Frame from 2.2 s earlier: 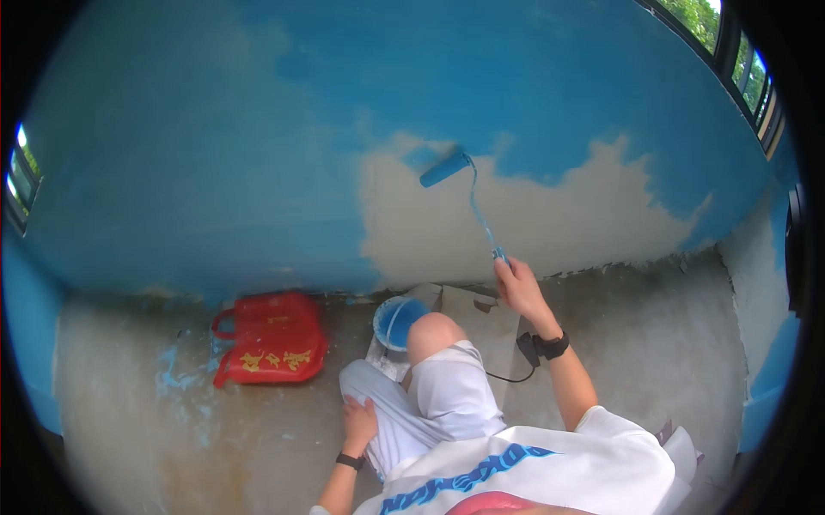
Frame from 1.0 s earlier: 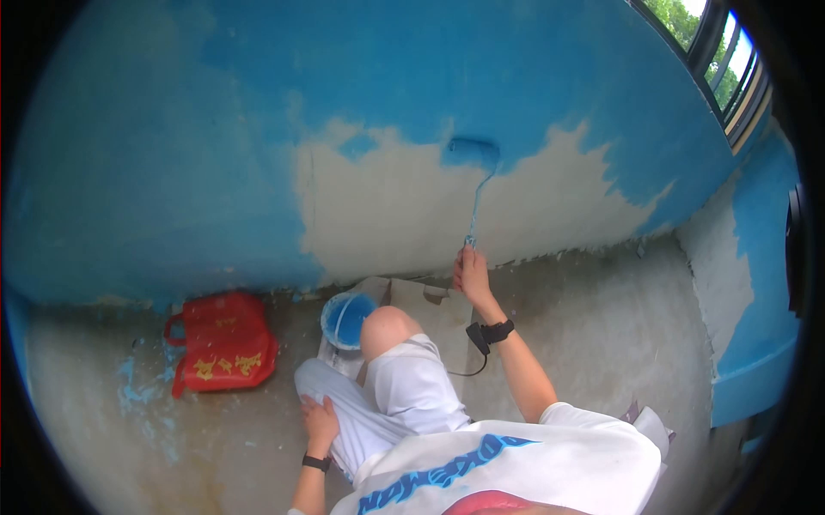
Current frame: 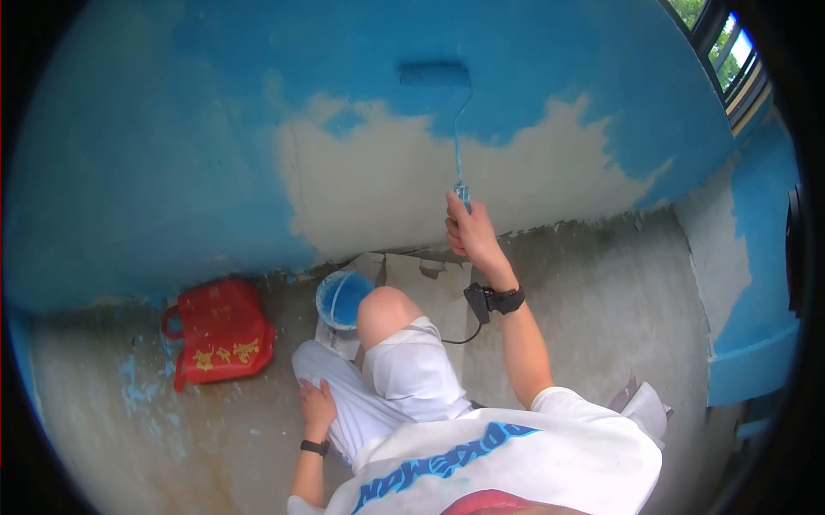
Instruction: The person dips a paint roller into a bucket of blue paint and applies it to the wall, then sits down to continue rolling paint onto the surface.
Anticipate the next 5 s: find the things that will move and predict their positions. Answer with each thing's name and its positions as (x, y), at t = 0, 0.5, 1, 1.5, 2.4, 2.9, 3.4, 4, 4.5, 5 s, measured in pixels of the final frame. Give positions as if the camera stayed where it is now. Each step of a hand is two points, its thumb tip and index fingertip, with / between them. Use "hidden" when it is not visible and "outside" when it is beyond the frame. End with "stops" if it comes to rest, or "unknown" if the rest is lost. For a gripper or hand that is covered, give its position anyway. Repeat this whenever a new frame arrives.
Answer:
blue paint roller: (456, 126) (465, 116) (503, 122) (508, 115) (479, 130) (462, 132) (457, 122) (449, 198) (452, 143) (468, 197)
right hand: (454, 194)/(464, 221) (461, 185)/(471, 214) (503, 196)/(510, 226) (504, 180)/(515, 210) (479, 196)/(489, 229) (465, 201)/(478, 227) (457, 190)/(470, 220) (449, 248)/(458, 270) (457, 208)/(468, 235) (474, 256)/(473, 274)

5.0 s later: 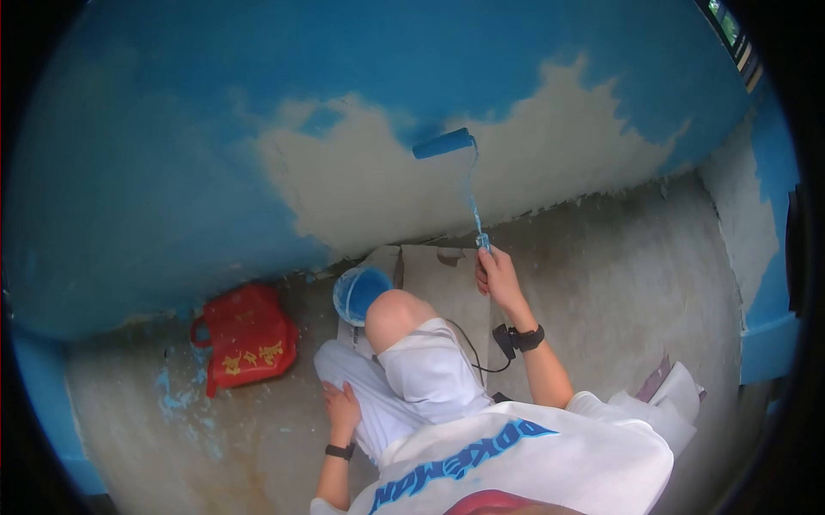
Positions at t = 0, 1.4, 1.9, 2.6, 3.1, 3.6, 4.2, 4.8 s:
blue paint roller: (469, 183) (445, 133) (467, 174) (469, 132) (463, 197) (518, 95) (488, 158) (495, 182)
left hand: (349, 384)/(326, 382) (347, 385)/(324, 383) (348, 386)/(326, 383) (348, 382)/(324, 381) (347, 380)/(323, 378) (345, 379)/(322, 377) (344, 387)/(322, 384) (258, 418)/(260, 407)
right hand: (480, 247)/(482, 266) (448, 200)/(449, 220) (472, 240)/(474, 257) (458, 195)/(456, 218) (466, 245)/(465, 264) (507, 158)/(496, 182) (486, 217)/(481, 237) (505, 243)/(507, 262)

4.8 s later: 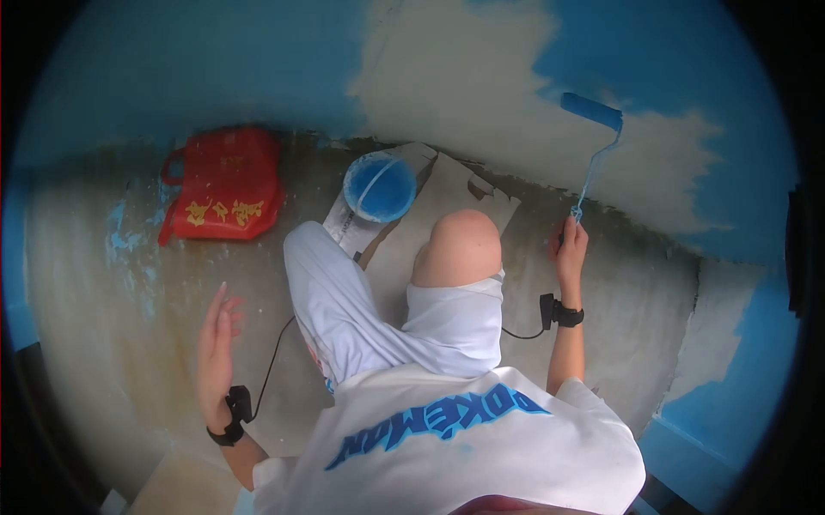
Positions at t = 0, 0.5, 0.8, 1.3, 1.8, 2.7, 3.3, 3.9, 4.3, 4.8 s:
blue paint roller: (596, 156) (464, 175) (424, 188) (400, 187) (405, 184) (402, 189) (407, 194) (416, 201) stops
left hand: (223, 310)/(225, 288) (149, 296)/(157, 269) (132, 389)/(122, 374) (144, 369)/(134, 357) (302, 169)/(306, 166) (360, 176)/(352, 177) (340, 179)/(336, 186) (342, 183)/(336, 188) stops
right hand: (573, 215)/(563, 233) (500, 215)/(512, 226) (477, 215)/(497, 225) (434, 198)/(455, 211) (436, 195)/(441, 208) (431, 206)/(432, 216) (437, 231)/(444, 235) (437, 236)/(441, 237) stops

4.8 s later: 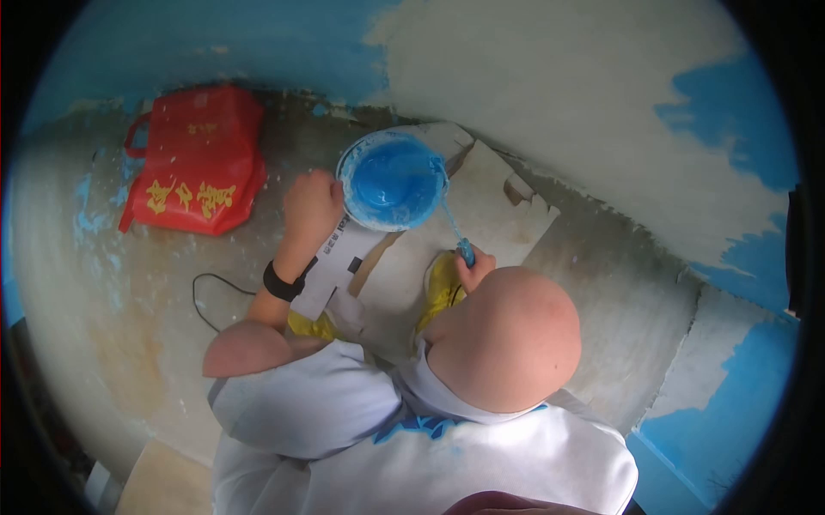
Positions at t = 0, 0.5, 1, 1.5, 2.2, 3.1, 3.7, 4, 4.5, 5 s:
blue paint roller: (443, 201) (448, 197) (437, 203) (439, 196) (430, 205) (439, 204) (445, 202) (513, 190) (717, 233) hidden
left hand: (340, 184)/(333, 190) (337, 183)/(329, 189) (335, 185)/(327, 191) (333, 186)/(326, 190) (338, 186)/(330, 190) (337, 187)/(328, 193) (291, 160)/(292, 171) (234, 121)/(243, 134) (673, 376)/(675, 338) (550, 412)/(595, 384)
right hand: (461, 256)/(463, 253) (463, 255)/(466, 254) (462, 262)/(466, 258) (474, 249)/(480, 248) (463, 261)/(468, 257) (460, 262)/(464, 262) (451, 298)/(458, 312) (536, 287)/(542, 299) (688, 333)/(655, 329) (736, 245)/(713, 253)

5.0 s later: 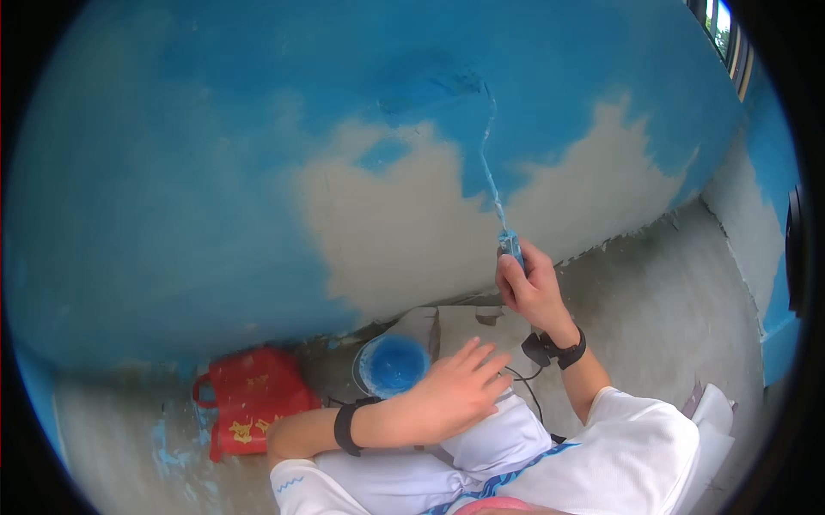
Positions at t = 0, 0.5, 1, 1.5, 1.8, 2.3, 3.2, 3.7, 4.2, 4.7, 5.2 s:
blue paint roller: (483, 148) (350, 127) (410, 185) (452, 244) (446, 226) (330, 137) (332, 162) (410, 225) (342, 205) (389, 239) (305, 119)
left hand: (495, 405)/(511, 376) (506, 457)/(526, 433) (498, 459)/(513, 441) (487, 461)/(503, 448) (469, 463)/(485, 456) (452, 421)/(459, 407) (410, 379)/(411, 370) (410, 369)/(409, 365) (414, 385)/(411, 380) (421, 375)/(422, 368) (407, 380)/(411, 370)
right hand: (504, 255)/(506, 269) (398, 225)/(413, 242) (431, 262)/(438, 274) (474, 304)/(481, 316) (477, 306)/(487, 317) (383, 226)/(398, 242) (390, 238)/(406, 248) (446, 288)/(457, 293) (388, 272)/(401, 270) (444, 298)/(457, 300) (359, 197)/(375, 223)

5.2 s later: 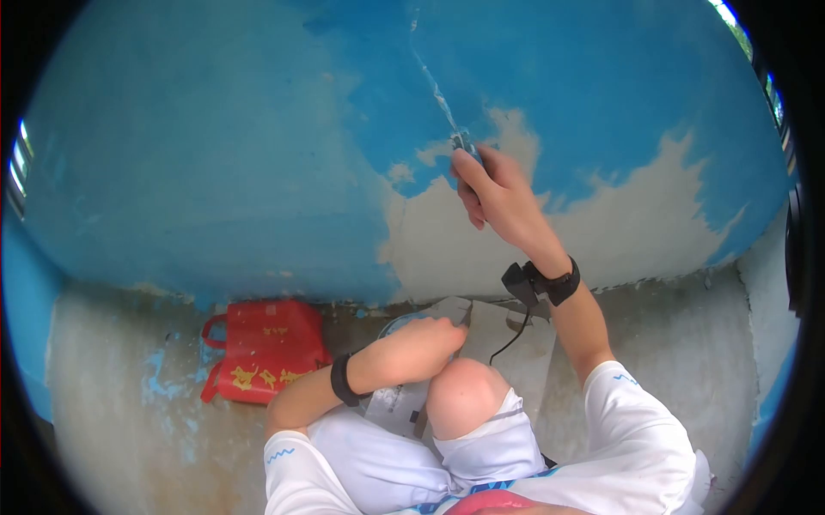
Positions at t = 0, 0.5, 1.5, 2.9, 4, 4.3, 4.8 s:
blue paint roller: (425, 71) (454, 162) (515, 113) (527, 201) (593, 177) (555, 218) (545, 211)
right hand: (460, 152)/(465, 182) (471, 239)/(478, 254) (537, 200)/(544, 213) (539, 275)/(544, 287) (566, 256)/(572, 273) (527, 275)/(534, 294) (516, 269)/(520, 289)

